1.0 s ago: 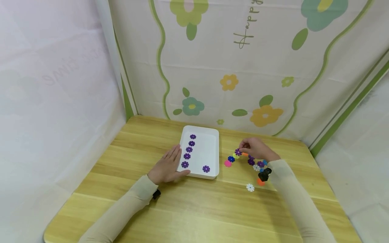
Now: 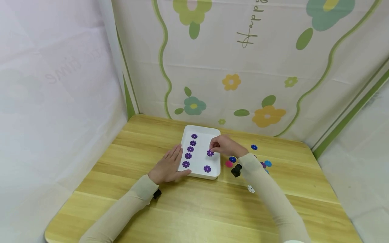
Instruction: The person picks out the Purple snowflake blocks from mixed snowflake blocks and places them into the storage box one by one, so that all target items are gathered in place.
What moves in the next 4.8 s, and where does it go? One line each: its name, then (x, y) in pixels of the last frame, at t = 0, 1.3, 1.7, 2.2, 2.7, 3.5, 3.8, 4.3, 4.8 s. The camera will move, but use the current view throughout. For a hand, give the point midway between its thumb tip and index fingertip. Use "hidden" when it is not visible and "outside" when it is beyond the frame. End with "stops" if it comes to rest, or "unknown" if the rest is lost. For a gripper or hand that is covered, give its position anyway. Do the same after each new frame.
purple snowflake block: (210, 153) (208, 160) stops
purple snowflake block: (263, 165) (263, 165) (263, 165) (263, 165) (263, 165) (262, 163) (262, 158) (243, 152) (216, 145)
right hand: (211, 152) (214, 156) (238, 155) (261, 163) (261, 167) (263, 162) (264, 158) (246, 151) (218, 145)

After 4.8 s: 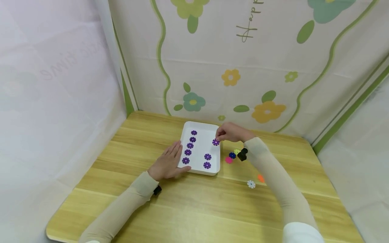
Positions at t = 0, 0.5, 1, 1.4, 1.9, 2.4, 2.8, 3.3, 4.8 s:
purple snowflake block: (216, 142) (209, 147) stops
purple snowflake block: (253, 153) (253, 153) (253, 153) (253, 153) (253, 153) (253, 153) (253, 153) (252, 152) (237, 139)
right hand: (218, 141) (209, 146) (208, 148) (211, 144) (236, 143) (257, 153) (255, 155) (254, 155) (240, 138)

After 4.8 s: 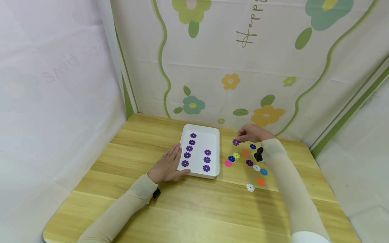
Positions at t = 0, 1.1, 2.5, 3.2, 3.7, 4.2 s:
purple snowflake block: (236, 142) (209, 145) stops
right hand: (239, 141) (209, 143) (242, 153) (249, 166) (248, 164) (250, 159)

